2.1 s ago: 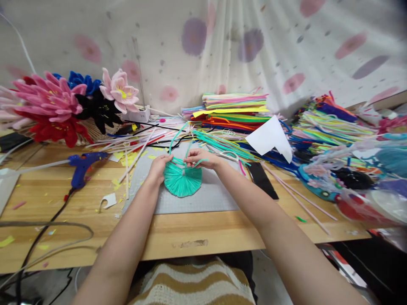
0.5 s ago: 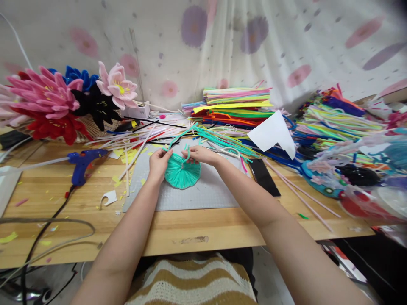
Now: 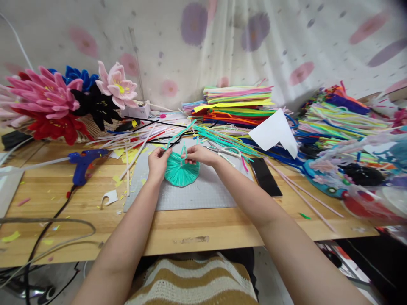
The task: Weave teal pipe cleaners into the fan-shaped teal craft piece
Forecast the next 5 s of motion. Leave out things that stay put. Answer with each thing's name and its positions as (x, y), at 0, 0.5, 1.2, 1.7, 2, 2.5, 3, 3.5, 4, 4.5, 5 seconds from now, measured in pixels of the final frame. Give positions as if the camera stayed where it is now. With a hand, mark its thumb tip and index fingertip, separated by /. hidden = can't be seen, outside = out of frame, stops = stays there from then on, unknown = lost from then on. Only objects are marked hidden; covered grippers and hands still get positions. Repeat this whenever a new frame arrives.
fan-shaped teal craft piece: (182, 170) (181, 170) (181, 174) (185, 174) (186, 174) (187, 174) (187, 173) (186, 173) (187, 172) stops
left hand: (173, 149)/(169, 152) (171, 149)/(167, 153) (171, 149)/(171, 151) (175, 150)/(173, 157) (174, 150)/(171, 156) (177, 153)/(174, 150) (174, 153)/(172, 146) (177, 151)/(177, 150) (180, 151)/(176, 149) (179, 152)/(175, 151) (182, 152)/(182, 150)
right hand: (181, 158)/(185, 161) (182, 157)/(184, 159) (181, 158)/(182, 160) (174, 157)/(180, 159) (177, 156)/(179, 158) (178, 155)/(182, 157) (178, 154)/(180, 156) stops

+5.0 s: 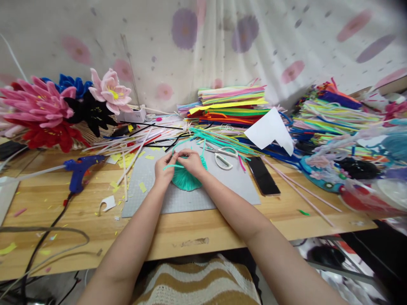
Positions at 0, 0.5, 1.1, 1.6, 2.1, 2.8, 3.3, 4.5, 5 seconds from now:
left hand: (178, 155)/(179, 153) (174, 153)/(176, 156) (169, 151)/(166, 152) (177, 155)/(175, 155) (178, 156)/(173, 158) (175, 158)/(173, 159) (175, 155)/(172, 155) (175, 155)/(176, 156) (175, 156)/(174, 158)

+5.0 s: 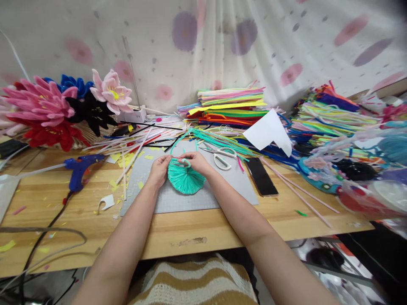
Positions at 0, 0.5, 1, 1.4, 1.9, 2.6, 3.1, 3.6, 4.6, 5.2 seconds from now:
fan-shaped teal craft piece: (186, 176) (185, 177) (181, 177) (180, 176) (169, 191) (168, 189) (169, 191) (171, 195) (178, 194) (178, 185)
teal pipe cleaner: hidden hidden hidden hidden hidden hidden (209, 136) (191, 127) (198, 145) (193, 156)
left hand: (174, 156)/(173, 158) (175, 156)/(172, 158) (170, 155)/(167, 158) (168, 155)/(164, 158) (178, 165)/(175, 164) (176, 159)/(174, 158) (175, 161)/(174, 162) (182, 167)/(182, 167) (177, 166)/(176, 155) (176, 156)/(171, 156)
right hand: (178, 161)/(176, 160) (182, 162)/(180, 166) (180, 164)/(178, 169) (206, 147)/(203, 147) (219, 143)/(217, 142) (219, 137)/(215, 135) (205, 137)/(201, 138) (184, 137)/(182, 140) (179, 158)/(180, 159) (177, 164)/(181, 167)

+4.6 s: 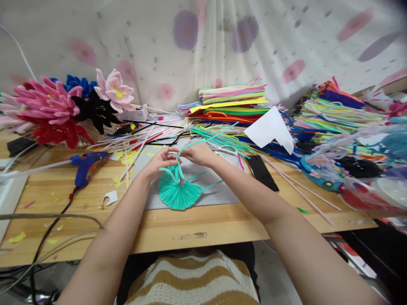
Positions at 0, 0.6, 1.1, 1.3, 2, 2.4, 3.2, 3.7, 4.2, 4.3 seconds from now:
fan-shaped teal craft piece: (179, 190) (179, 182) (178, 180) stops
teal pipe cleaner: (198, 142) (194, 153) (192, 157) (192, 160) (199, 160) (197, 156) stops
left hand: (178, 163)/(178, 152) (177, 153)/(173, 153) (176, 155)/(173, 153) (176, 155)/(172, 154) (175, 155)/(174, 152) (174, 154)/(173, 152) (173, 152)/(172, 149) (172, 155)/(171, 149) (174, 158)/(171, 153) (174, 157)/(172, 155)

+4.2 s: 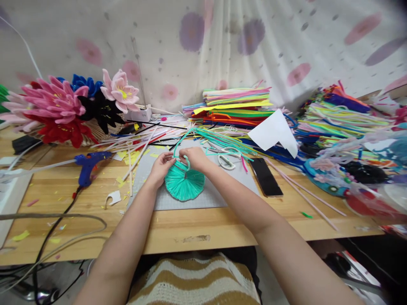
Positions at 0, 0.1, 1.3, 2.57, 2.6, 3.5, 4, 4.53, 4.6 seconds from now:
teal pipe cleaner: (200, 156) (200, 156) (200, 156) (201, 161) (201, 161) (205, 168) stops
left hand: (178, 159)/(174, 154) (178, 158)/(176, 156) (177, 157)/(176, 157) (174, 157)/(172, 158) (174, 157)/(172, 158) (175, 158)/(174, 159) (177, 160)/(179, 158) (179, 164)/(176, 163) (179, 164)/(175, 164)
right hand: (181, 159)/(181, 159) (180, 159)/(181, 159) (182, 159)/(181, 161) (182, 164)/(181, 164) (182, 164)/(181, 164) (179, 161)/(179, 161) (179, 162)/(181, 165) stops

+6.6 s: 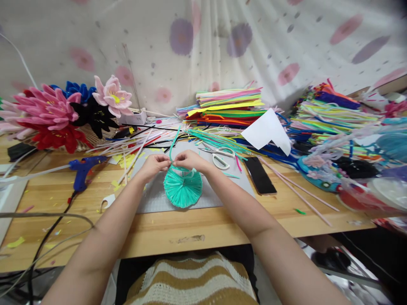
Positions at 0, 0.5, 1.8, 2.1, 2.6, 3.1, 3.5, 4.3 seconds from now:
fan-shaped teal craft piece: (182, 186) (183, 183) (177, 176) (173, 174) (172, 174) (173, 174) (176, 177) (176, 179)
teal pipe cleaner: (201, 168) (203, 168) (196, 162) (196, 161) (196, 164) (203, 176) (207, 164) (161, 140)
left hand: (174, 163)/(171, 163) (174, 160)/(174, 158) (174, 155)/(172, 156) (172, 155)/(168, 154) (169, 155)/(166, 154) (171, 154)/(167, 152) (174, 157)/(172, 155) (173, 156)/(172, 154)
right hand: (174, 164)/(175, 167) (175, 161)/(175, 163) (180, 157)/(181, 161) (181, 159)/(180, 163) (183, 159)/(182, 162) (181, 155)/(179, 160) (185, 156)/(181, 152) (182, 161)/(184, 160)

